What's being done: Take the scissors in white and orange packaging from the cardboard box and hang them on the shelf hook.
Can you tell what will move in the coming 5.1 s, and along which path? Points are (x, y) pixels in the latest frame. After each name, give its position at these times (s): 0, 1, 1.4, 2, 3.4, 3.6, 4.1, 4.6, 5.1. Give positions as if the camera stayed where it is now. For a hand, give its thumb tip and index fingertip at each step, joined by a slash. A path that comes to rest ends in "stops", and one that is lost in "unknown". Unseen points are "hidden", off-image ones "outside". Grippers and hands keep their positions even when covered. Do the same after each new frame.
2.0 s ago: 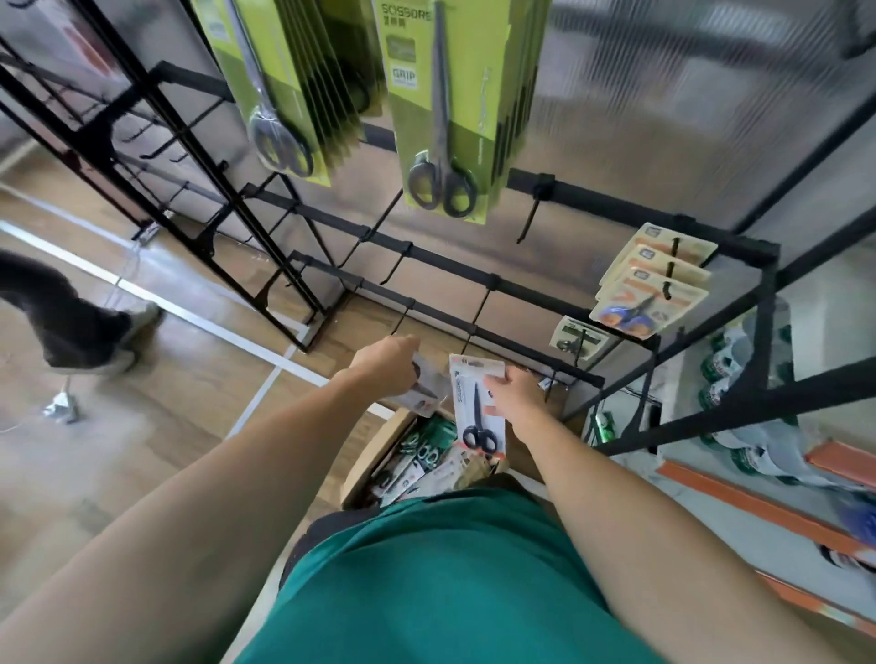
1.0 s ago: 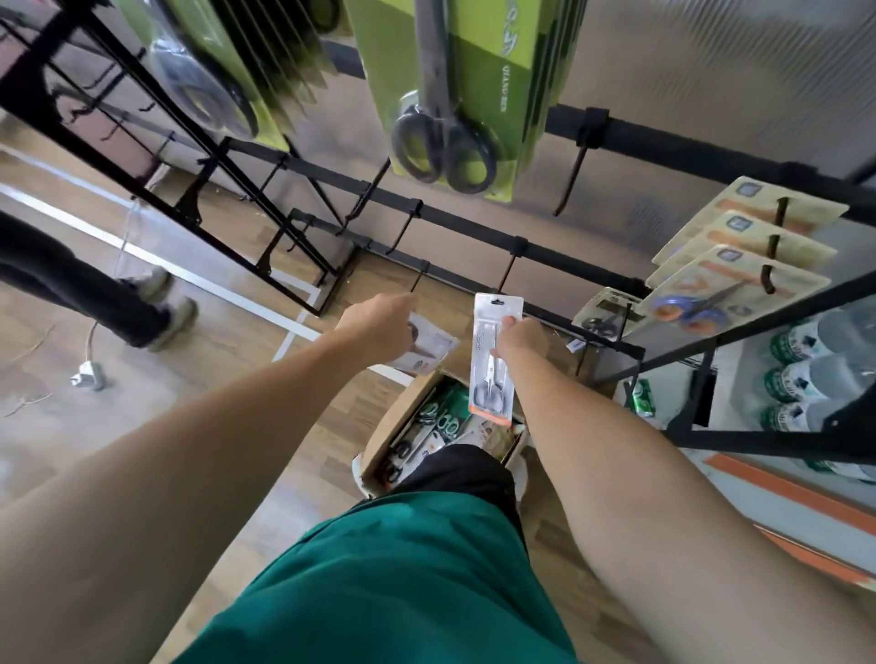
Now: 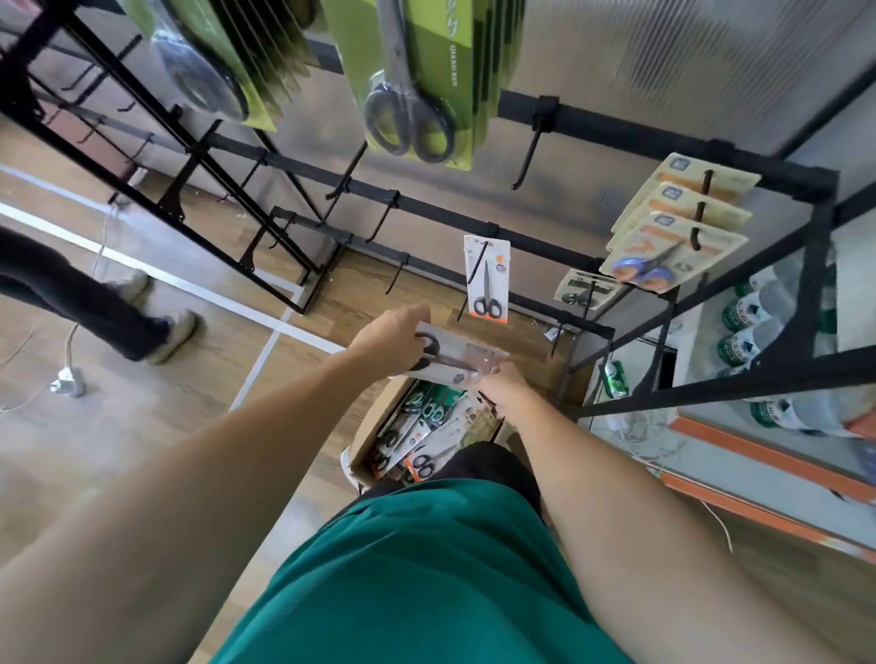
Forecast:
scissors in white and orange pack: (453, 359) (474, 341) (478, 345) (476, 308) hidden hidden hidden hidden hidden
left hand: (415, 336)/(424, 333) (385, 321)/(391, 308) (422, 302)/(423, 289) (420, 307)/(417, 294) (382, 466)/(380, 462) (397, 456)/(396, 443) (395, 469)/(401, 458) (407, 435)/(421, 416) (417, 434)/(426, 424)
right hand: (470, 375)/(490, 371) (477, 327)/(477, 324) (485, 306)/(483, 304) (482, 298)/(496, 296) (409, 467)/(415, 456) (422, 459)/(429, 442) (423, 455)/(432, 434) (443, 439)/(448, 418) (443, 443)/(445, 435)

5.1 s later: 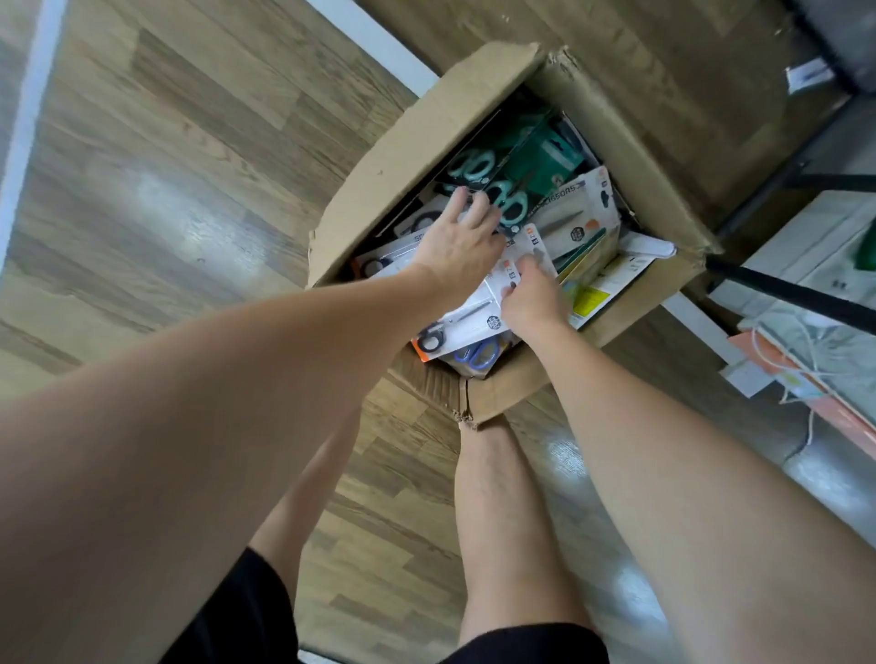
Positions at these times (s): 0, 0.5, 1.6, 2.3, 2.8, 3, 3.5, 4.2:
scissors in white and orange pack: (482, 304) (493, 291) hidden hidden hidden hidden outside hidden
larger scissors in white pack: (445, 260) (440, 324) hidden hidden hidden hidden hidden hidden
left hand: (471, 262)/(492, 241) (390, 316)/(415, 313) unknown
right hand: (516, 288)/(520, 269) (486, 322)/(486, 319) unknown

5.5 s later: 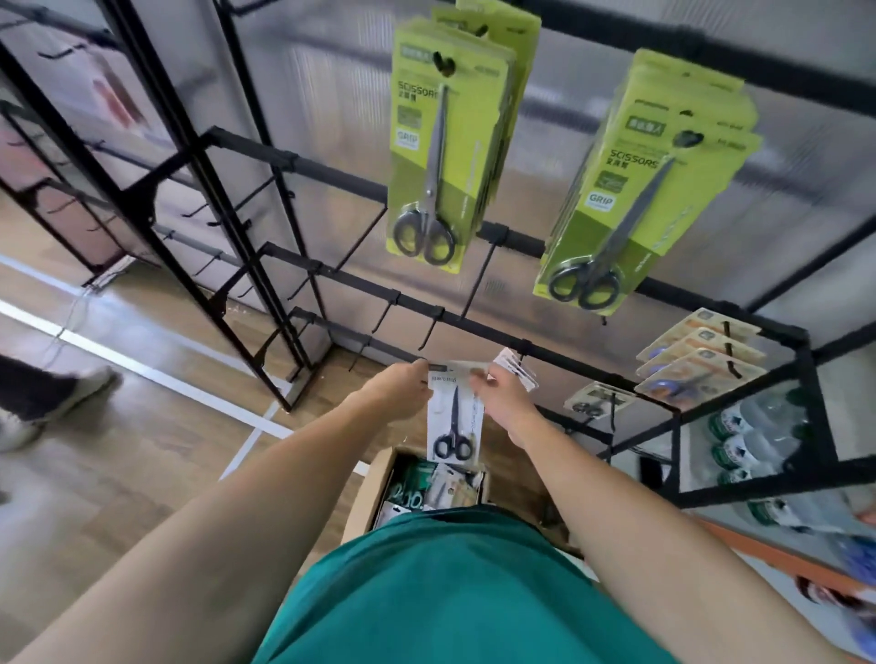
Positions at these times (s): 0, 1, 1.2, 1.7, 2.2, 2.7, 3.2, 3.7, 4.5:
larger scissors in white pack: (454, 416) (465, 371) (461, 367) (469, 309) stops
left hand: (427, 385)/(422, 379) (407, 347)/(397, 343) (412, 349)/(403, 346) (385, 393)/(383, 383) (350, 496)/(347, 485) (377, 547)/(372, 552) (392, 549)/(388, 540) (399, 526)/(405, 502) (397, 530)/(402, 510)
right hand: (470, 376)/(465, 378) (484, 332)/(491, 332) (483, 324)/(482, 330) (411, 404)/(427, 396) (375, 507)/(389, 489) (413, 542)/(421, 534) (421, 522)/(424, 511) (426, 525)/(428, 515) (427, 525)/(426, 526)

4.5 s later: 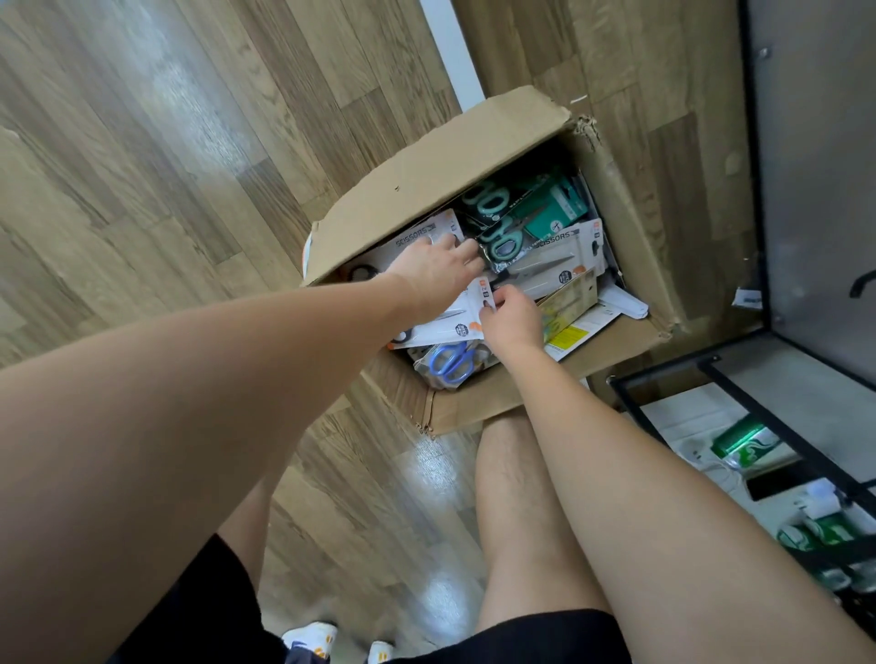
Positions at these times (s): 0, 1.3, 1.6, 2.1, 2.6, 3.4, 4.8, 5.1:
scissors in white and orange pack: (408, 251) outside hidden hidden hidden hidden hidden hidden
left hand: (438, 282)/(473, 254) outside unknown
right hand: (490, 308)/(488, 307) outside unknown

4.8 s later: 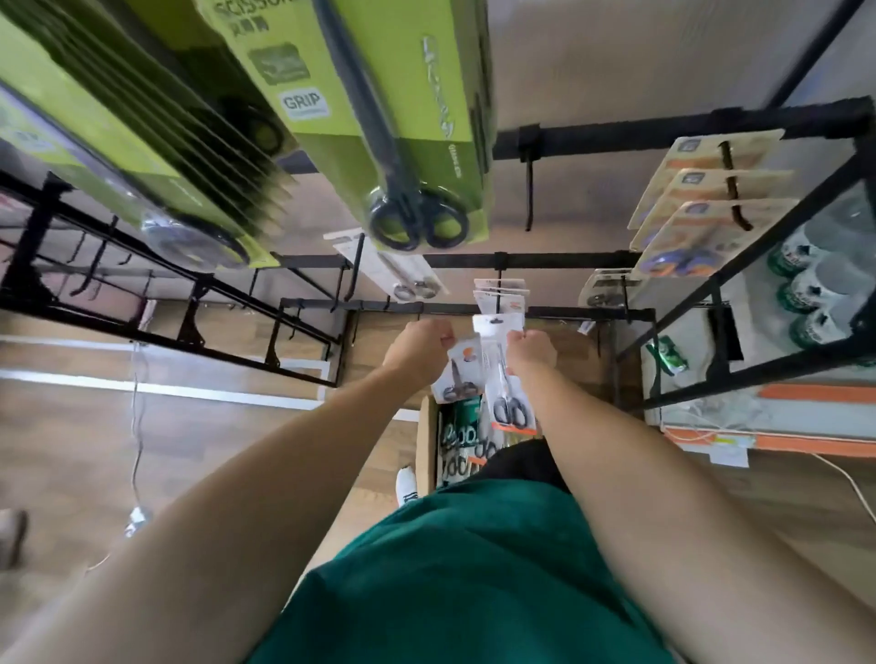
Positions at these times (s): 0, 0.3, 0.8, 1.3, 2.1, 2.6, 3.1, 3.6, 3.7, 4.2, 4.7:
scissors in white and orange pack: (505, 375) (507, 362) (499, 299) (499, 299) hidden hidden hidden hidden hidden hidden hidden
scissors in white and orange pack: (458, 372) (455, 367) (454, 366) (489, 374) (500, 328) (501, 297) stops
left hand: (443, 338)/(448, 348) (435, 337)/(443, 345) (434, 337)/(448, 344) (445, 347)/(457, 330) (444, 352)/(448, 341) (422, 384)/(432, 364) (403, 453)/(414, 435) (424, 516)/(420, 499) (438, 520)/(439, 496) (473, 496)/(477, 477) (472, 465)/(492, 462)
right hand: (517, 331)/(515, 343) (520, 328)/(520, 336) (458, 376)/(471, 356) (496, 351)/(502, 353) (507, 358)/(515, 365) (463, 404)/(471, 376) (432, 483)/(455, 465) (456, 564)/(477, 550) (466, 565)/(486, 548) (481, 521)/(492, 522) (479, 498)/(488, 502)

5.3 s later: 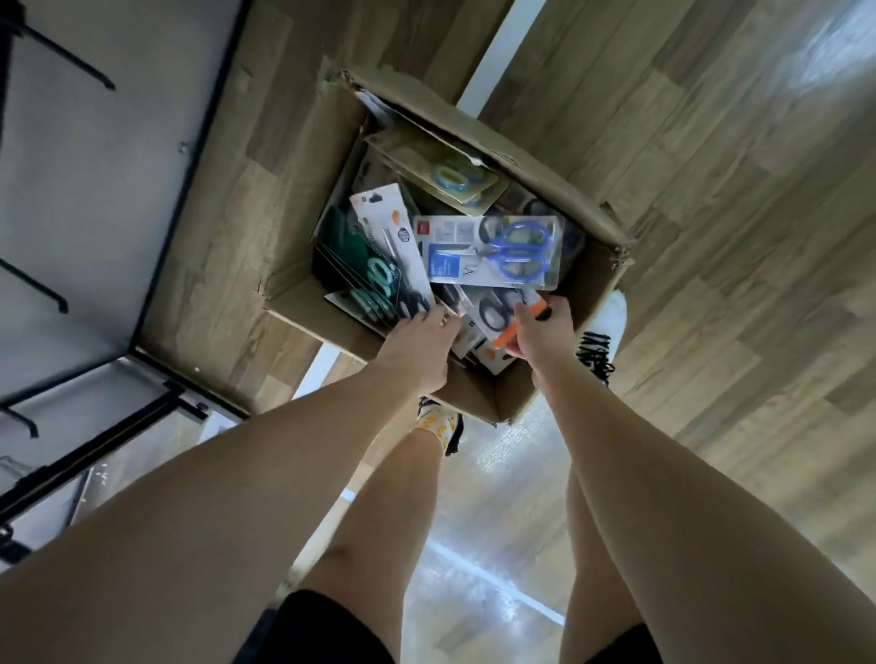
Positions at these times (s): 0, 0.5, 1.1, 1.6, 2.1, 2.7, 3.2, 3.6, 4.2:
scissors in white and orange pack: (394, 249) (407, 256) (404, 249) (416, 265) (429, 288) (453, 346) outside hidden hidden
scissors in white and orange pack: (495, 309) (507, 354) (455, 254) (452, 254) (465, 284) (512, 353) hidden hidden hidden
left hand: (440, 356)/(453, 315) (441, 356)/(449, 326) (404, 304)/(409, 268) (392, 236)/(389, 193) (387, 240)/(385, 204) (424, 352)/(428, 344) outside unknown
right hand: (519, 305)/(534, 298) (528, 389)/(524, 368) (485, 315)/(503, 289) (460, 245)/(495, 223) (475, 265)/(490, 253) (527, 346)/(543, 337) unknown

